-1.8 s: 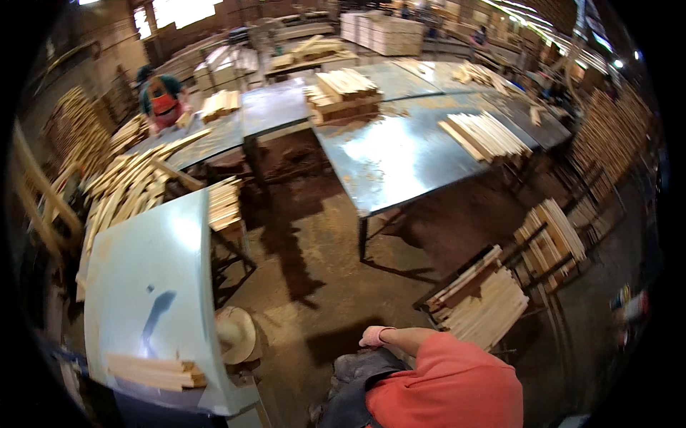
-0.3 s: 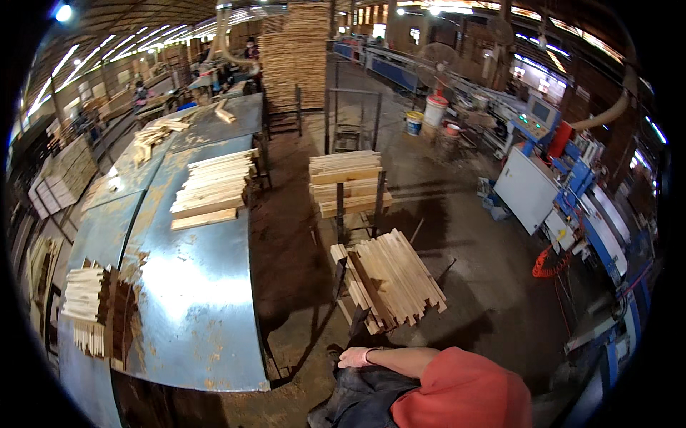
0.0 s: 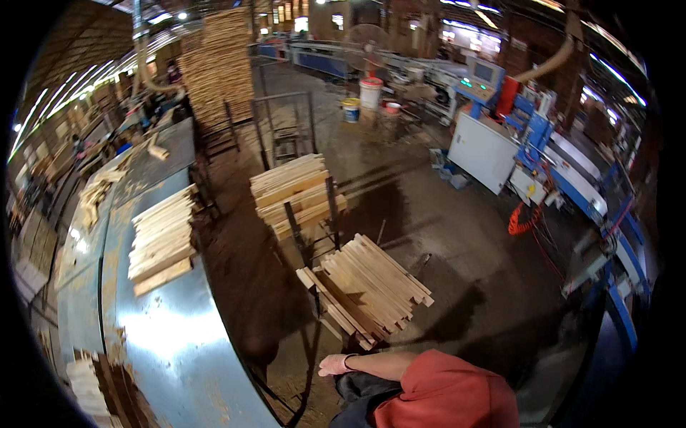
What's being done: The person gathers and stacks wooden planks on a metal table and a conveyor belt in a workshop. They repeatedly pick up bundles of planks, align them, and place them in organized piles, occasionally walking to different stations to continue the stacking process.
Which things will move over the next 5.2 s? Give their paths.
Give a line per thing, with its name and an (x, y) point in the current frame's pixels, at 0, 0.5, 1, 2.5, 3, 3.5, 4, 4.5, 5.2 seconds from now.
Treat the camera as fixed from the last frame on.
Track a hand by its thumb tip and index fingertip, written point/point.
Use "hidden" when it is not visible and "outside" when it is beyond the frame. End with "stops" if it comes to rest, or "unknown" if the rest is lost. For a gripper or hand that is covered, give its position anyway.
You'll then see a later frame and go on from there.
wide bundle of wooden planks: (163, 235) (163, 235) (163, 235) (161, 240) (165, 246) (165, 293) (189, 385) (207, 399) (205, 408)
left hand: (305, 414)/(310, 414) (276, 414)/(278, 415) (266, 405)/(267, 406) (173, 273)/(177, 275) (183, 262)/(183, 279) (192, 324)/(203, 346) (229, 422)/outside outside outside
right hand: (321, 372)/(331, 370) (321, 349)/(325, 350) (289, 321)/(296, 323) (172, 208)/(175, 201) (166, 210)/(174, 210) (166, 253)/(172, 250) (177, 329)/(182, 322) (176, 329)/(177, 324) (186, 358)/(192, 357)

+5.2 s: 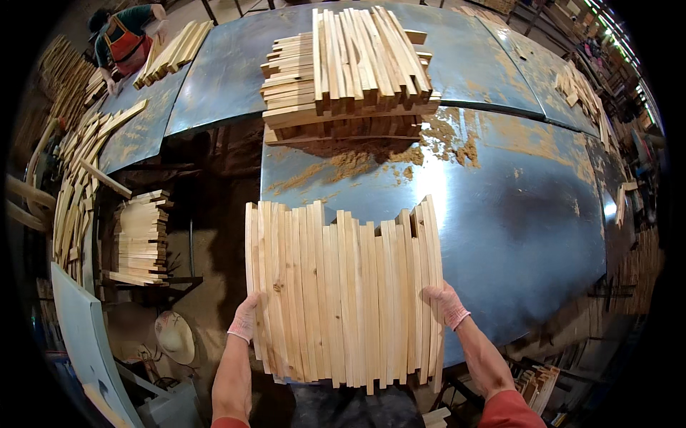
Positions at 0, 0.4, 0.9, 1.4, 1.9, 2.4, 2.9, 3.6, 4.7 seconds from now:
wide bundle of wooden planks: (345, 294) (324, 301) (300, 316) (176, 344) (97, 388) (101, 376) (94, 372) (98, 389) outside
small bundle of wooden planks: (102, 404) (102, 404) (102, 404) (102, 404) (102, 404) (102, 404) (105, 417) outside hidden
left hand: (256, 294)/(267, 293) (250, 321)/(260, 313) (234, 346)/(244, 332) (152, 398)/(154, 373) (115, 427)/(116, 417) (103, 408)/(110, 402) (100, 408)/(99, 415) unknown
right hand: (426, 289)/(423, 282) (413, 287)/(407, 277) (402, 295)/(403, 295) (274, 293)/(282, 296) (81, 336)/(88, 329) (80, 312)/(84, 314) (76, 299)/(79, 301) (77, 345)/(84, 347) (97, 404)/(102, 405)

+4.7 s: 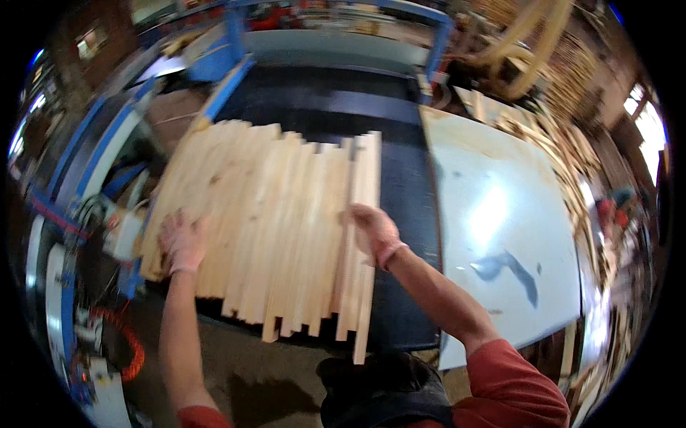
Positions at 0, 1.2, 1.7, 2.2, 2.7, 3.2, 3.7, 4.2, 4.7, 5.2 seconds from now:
left hand: (195, 226)/(174, 215) (500, 340)/(501, 333) (529, 360)/(525, 358) (548, 349)/(542, 347) (559, 346)/(553, 346) (572, 319)/(568, 321) (586, 266)/(582, 255) (588, 261)/(582, 252) (589, 269)/(583, 259) (593, 274)/(589, 268)
right hand: (352, 216)/(342, 219) (490, 379)/(487, 378) (491, 397)/(488, 402) (519, 385)/(520, 386) (550, 370)/(550, 373) (564, 342)/(560, 344) (585, 305)/(583, 311) (587, 292)/(583, 300) stops

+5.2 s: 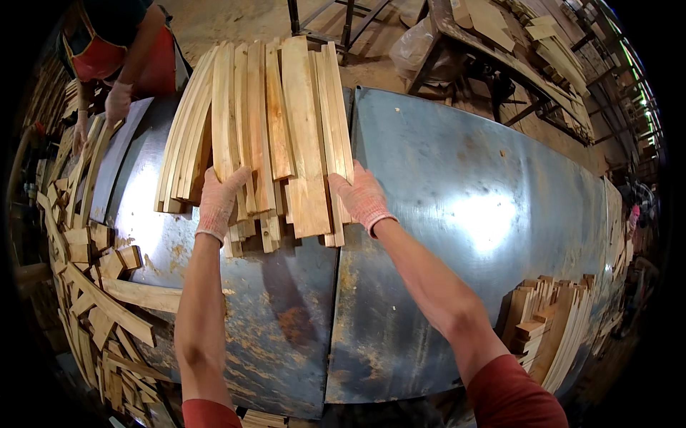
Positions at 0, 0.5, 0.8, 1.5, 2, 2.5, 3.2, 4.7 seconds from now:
bundle of mixed wooden planks: (281, 144) (354, 251) (396, 324) (422, 335) (423, 327) (423, 327) (423, 327) (408, 356)
handful of narrow wooden planks: hidden hidden hidden (404, 384) (387, 399) outside outside outside
left hand: (250, 171)/(233, 167) (340, 324)/(303, 301) (381, 391)/(344, 369) (378, 395)/(345, 373) (389, 396)/(370, 375) outside outside (384, 395)/(354, 367)
right hand: (333, 178)/(354, 168) (408, 311)/(417, 294) (431, 369)/(439, 354) (394, 390)/(411, 363) (382, 380)/(396, 354) outside outside/(256, 424) (450, 342)/(448, 338)

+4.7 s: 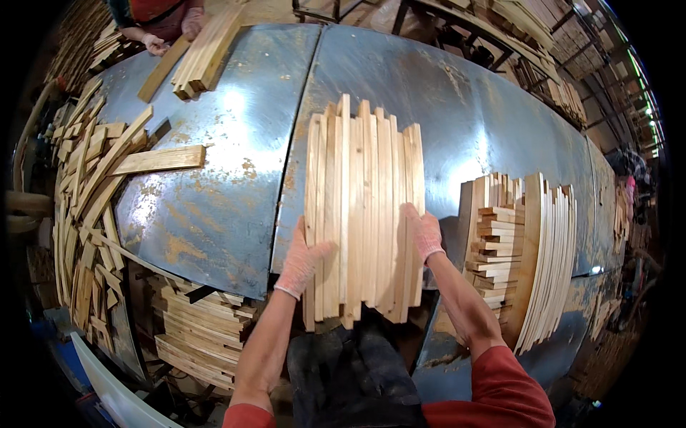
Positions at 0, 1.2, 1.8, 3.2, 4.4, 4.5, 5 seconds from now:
bundle of mixed wooden planks: (362, 214) outside outside outside outside outside outside
left hand: (332, 244)/(307, 218) outside outside outside unknown
right hand: (407, 205)/(410, 217) outside outside outside outside outside outside

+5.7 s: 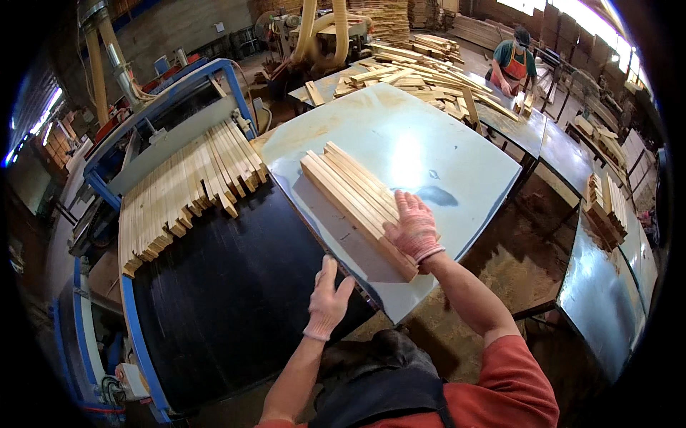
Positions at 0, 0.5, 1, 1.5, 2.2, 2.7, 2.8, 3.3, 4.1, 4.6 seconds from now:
small stack of wooden planks: (359, 209) (406, 185) (445, 169) stops
layer of pale wooden planks: (614, 201) (614, 201) (614, 201) (614, 201) (616, 200) (606, 210) (606, 209) (608, 203) (578, 150) (524, 162)
left hand: (348, 282)/(328, 260) (387, 208)/(364, 204) (391, 168)/(382, 151) (518, 141)/(512, 138) (585, 187)/(579, 182) (604, 204)/(596, 195) (605, 207)/(596, 196) (609, 199)/(601, 190) (591, 158)/(578, 142) (563, 183)/(550, 174)
right hand: (387, 223)/(398, 195) (423, 206)/(423, 196) (483, 196)/(473, 189) (557, 223)/(554, 226) (622, 208)/(624, 214) (622, 215)/(620, 225) (622, 214)/(619, 224) (620, 210)/(619, 224) (592, 150)/(592, 160) (540, 135)/(541, 145)

